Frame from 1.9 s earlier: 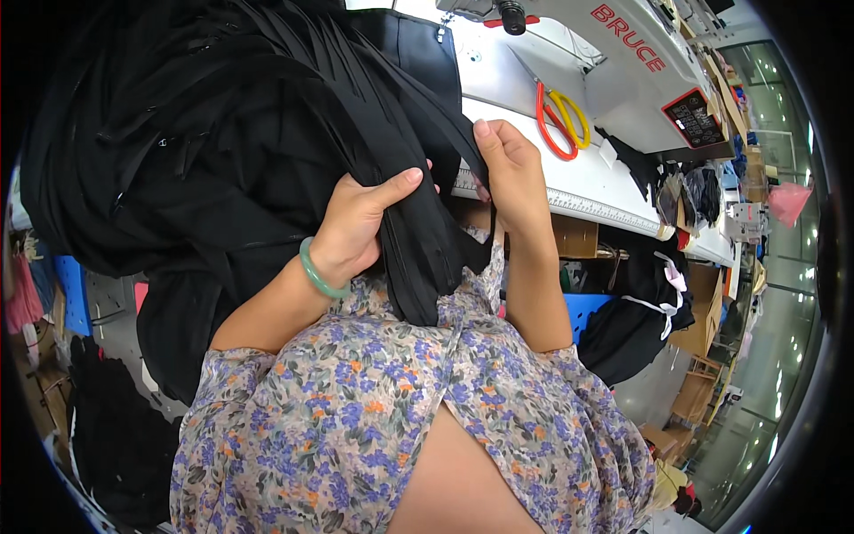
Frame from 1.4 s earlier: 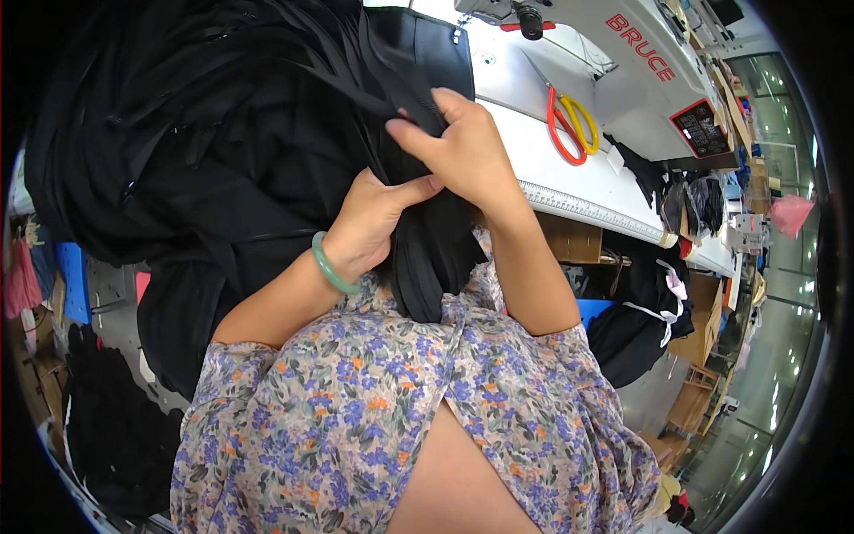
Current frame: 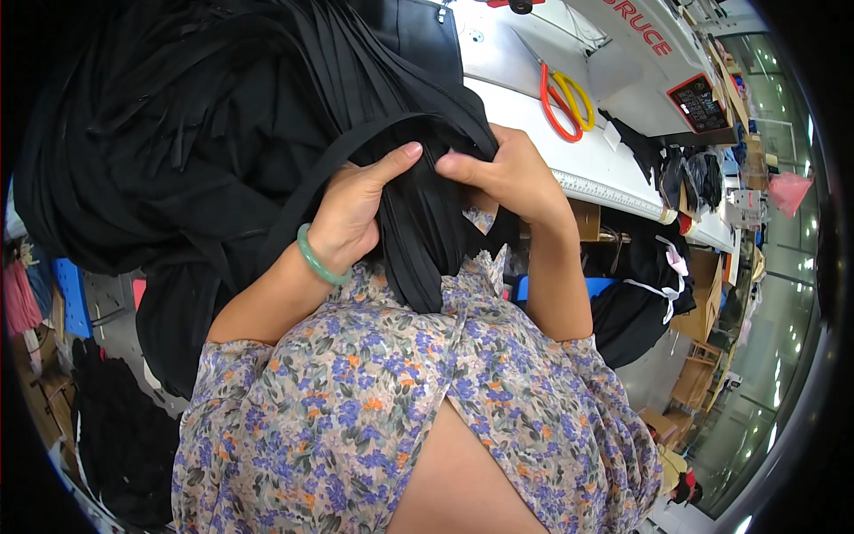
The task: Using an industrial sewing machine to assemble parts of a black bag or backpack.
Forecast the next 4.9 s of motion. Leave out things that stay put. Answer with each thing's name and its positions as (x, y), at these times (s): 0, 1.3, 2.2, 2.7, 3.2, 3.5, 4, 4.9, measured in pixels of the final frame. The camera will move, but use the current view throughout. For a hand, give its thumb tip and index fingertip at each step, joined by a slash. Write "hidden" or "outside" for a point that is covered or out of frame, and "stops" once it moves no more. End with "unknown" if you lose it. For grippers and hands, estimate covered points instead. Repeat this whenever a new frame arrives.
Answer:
left hand: (416, 147)/(424, 137) (405, 163)/(423, 149) (396, 145)/(413, 143) (401, 149)/(421, 140) (397, 182)/(414, 161) (406, 160)/(419, 148) (416, 155)/(423, 142) (388, 172)/(405, 158)
right hand: (440, 149)/(453, 148) (460, 124)/(450, 129) (418, 180)/(430, 173) (460, 119)/(454, 124) (440, 174)/(450, 172) (451, 158)/(453, 169) (443, 147)/(435, 144) (437, 177)/(437, 165)

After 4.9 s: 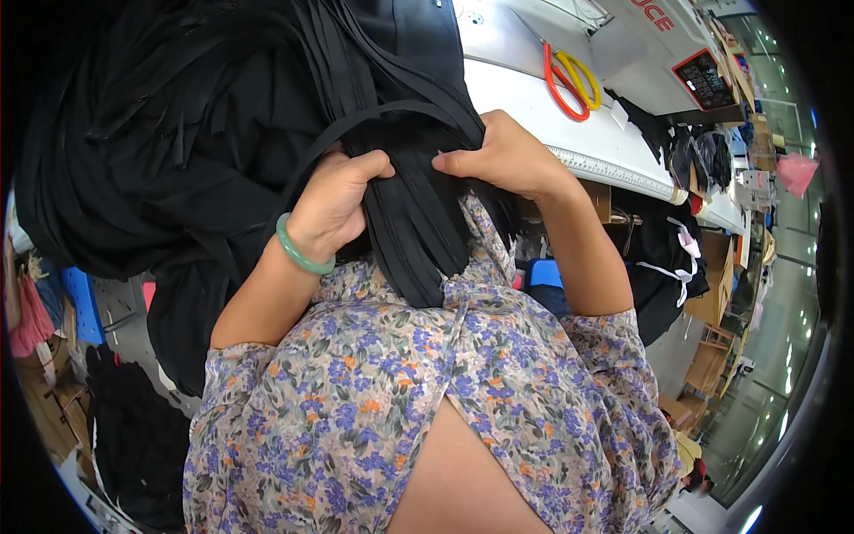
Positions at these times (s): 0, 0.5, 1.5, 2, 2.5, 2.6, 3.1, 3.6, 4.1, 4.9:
left hand: (389, 159)/(405, 144) (413, 136)/(426, 141) (409, 157)/(416, 137) (419, 155)/(417, 142) (412, 146)/(416, 138) (409, 163)/(417, 144) (418, 175)/(408, 148) (395, 164)/(401, 143) (398, 166)/(400, 143) (413, 171)/(403, 159)
right hand: (440, 162)/(439, 150) (464, 121)/(456, 122) (456, 108)/(464, 139) (445, 155)/(454, 160) (452, 129)/(447, 140) (453, 120)/(450, 140) (425, 153)/(450, 162) (437, 139)/(452, 157) (424, 142)/(417, 137) (410, 154)/(410, 136)

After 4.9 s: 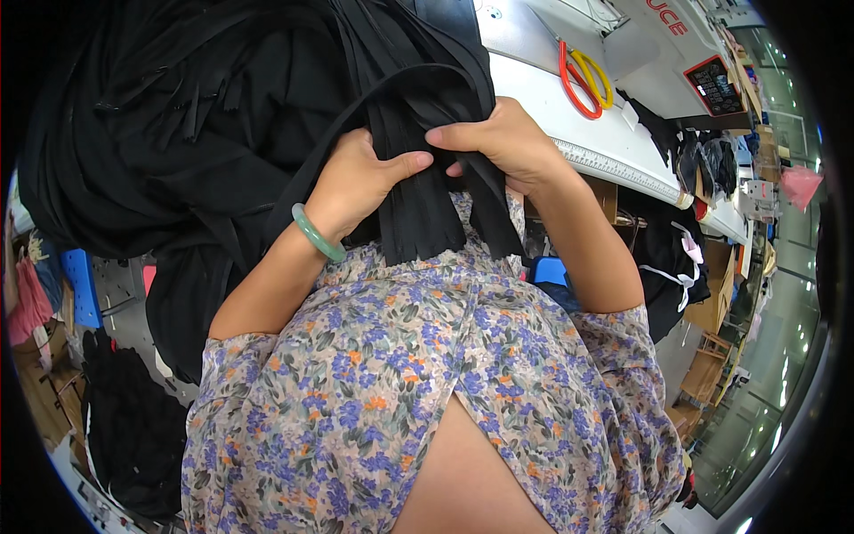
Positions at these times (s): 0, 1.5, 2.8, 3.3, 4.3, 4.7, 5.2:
bundle of black zippers: (394, 56) (388, 55) (382, 61) (385, 61) (366, 8) (301, 116) (605, 194)
left hand: (430, 156)/(420, 145) (402, 136)/(418, 136) (374, 164)/(386, 158) (403, 159)/(399, 159) (359, 150)/(387, 146) outside (560, 73)/(569, 89)
right hand: (430, 138)/(428, 123) (440, 116)/(430, 110) (448, 105)/(440, 103) (448, 107)/(438, 104) (387, 97)/(393, 64) (455, 256)/(433, 172) (610, 300)/(617, 263)

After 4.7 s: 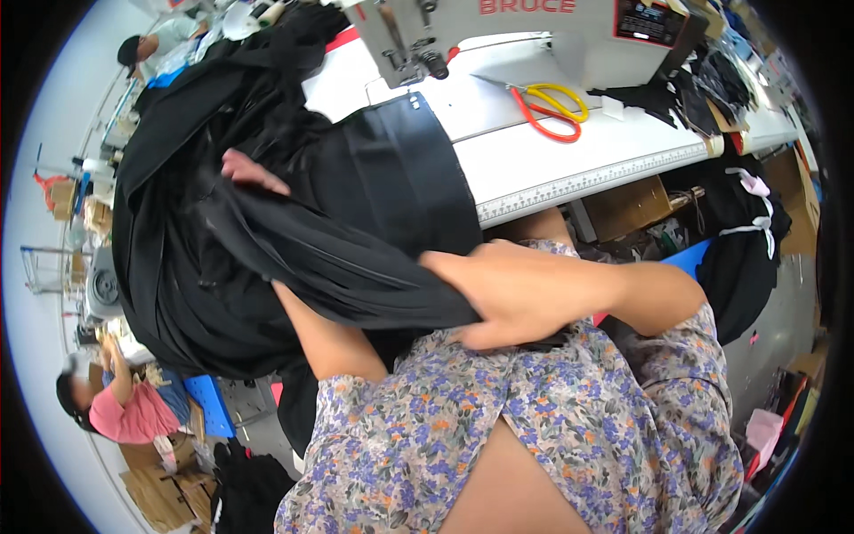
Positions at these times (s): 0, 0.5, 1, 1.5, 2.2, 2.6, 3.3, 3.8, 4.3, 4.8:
bundle of black zippers: (340, 267) (605, 209) (506, 78) (518, 86) (532, 95) (515, 86) (519, 55) (515, 54) (528, 61) (528, 61)
single black zipper: hidden hidden hidden hidden hidden hidden hidden hidden (603, 97) (581, 230)
scissors with red and yellow handles: (538, 104) (538, 104) (538, 104) (538, 104) (538, 104) (538, 104) (508, 84) (512, 119) (516, 105) (514, 95)
small dark fabric piece: hidden (698, 103) (698, 103) (691, 99) (679, 88) (681, 84) (683, 82) (683, 82) (683, 82) hidden
left hand: (221, 181)/(226, 147) (518, 124)/(535, 131) (442, 3)/(458, 2) (483, 35)/(475, 31) (555, 93)/(544, 66) (520, 64)/(505, 53) (447, 86)/(451, 78) (435, 119)/(445, 108) (479, 86)/(490, 66) (536, 108)/(558, 117)
right hand: (473, 326)/(439, 271) (671, 297)/(666, 256) (537, 104)/(552, 88) (681, 106)/(707, 108) (672, 102)/(699, 89) (671, 97)/(696, 85) (541, 100)/(523, 79) (537, 85)/(528, 58) (619, 121)/(620, 116) (603, 316)/(607, 312)

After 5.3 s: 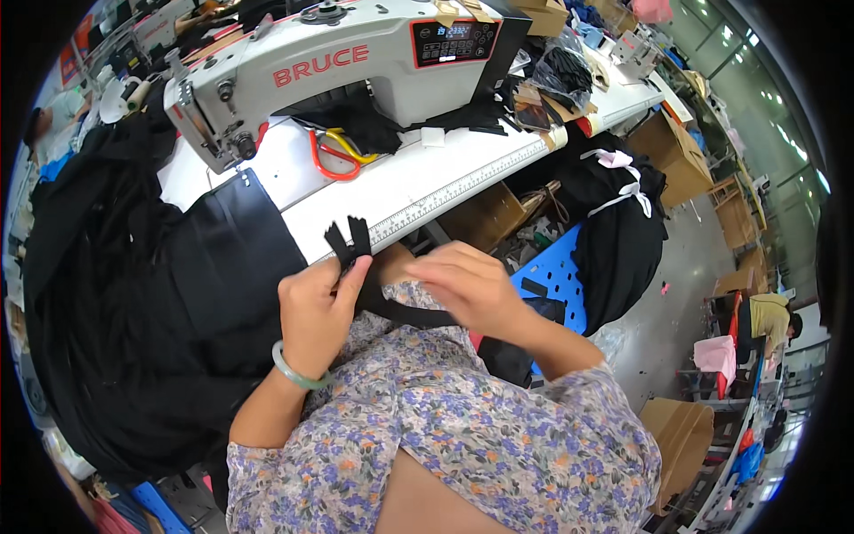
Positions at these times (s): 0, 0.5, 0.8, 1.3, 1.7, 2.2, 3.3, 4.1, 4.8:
single black zipper: (407, 314) (268, 354) (292, 390) (325, 360) (149, 303) (169, 319) (271, 271) (282, 259) (277, 269)
black fabric piece with wide band: (213, 287) (213, 287) (213, 287) (213, 287) (213, 287) (213, 287) (235, 287) stops
left hand: (354, 263)/(343, 276) (255, 347)/(242, 307) (261, 360)/(251, 312) (290, 291)/(309, 277) (45, 245)/(63, 222) (89, 183)/(105, 189) (272, 249)/(263, 220) (274, 259)/(259, 224) (272, 258)/(259, 216)
right hand: (425, 296)/(414, 276) (263, 333)/(252, 327) (271, 340)/(259, 340) (312, 298)/(307, 293) (281, 338)/(266, 341) (280, 316)/(247, 316) (286, 212)/(264, 204) (295, 212)/(273, 212) (286, 210)/(273, 210)

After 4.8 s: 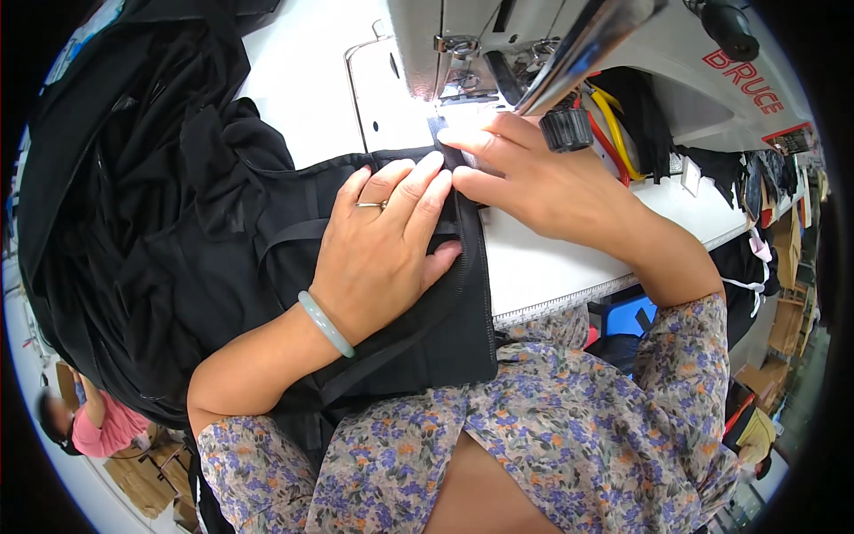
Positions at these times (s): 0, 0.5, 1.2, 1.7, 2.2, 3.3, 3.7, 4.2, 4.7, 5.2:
single black zipper: (456, 283) (449, 282) (442, 265) (442, 265) (439, 262) (432, 251) stops
black fabric piece with wide band: (374, 280) (374, 270) (374, 255) (375, 254) (369, 247) (365, 241) (364, 241) (370, 245) stops
left hand: (441, 247)/(443, 178) (418, 209)/(436, 172) (418, 176)/(434, 145) (415, 174)/(435, 141) (407, 170)/(429, 141) (397, 150)/(422, 123) (398, 150)/(423, 121) (431, 174)/(432, 143) (437, 176)/(440, 131) (438, 172)/(445, 130)
right hand: (495, 187)/(469, 176) (493, 197)/(464, 174) (496, 165)/(457, 145) (491, 165)/(453, 144) (482, 152)/(448, 142) (472, 147)/(462, 141) (486, 144)/(469, 135) (487, 148)/(466, 124) (490, 154)/(462, 128) (482, 143)/(478, 131)

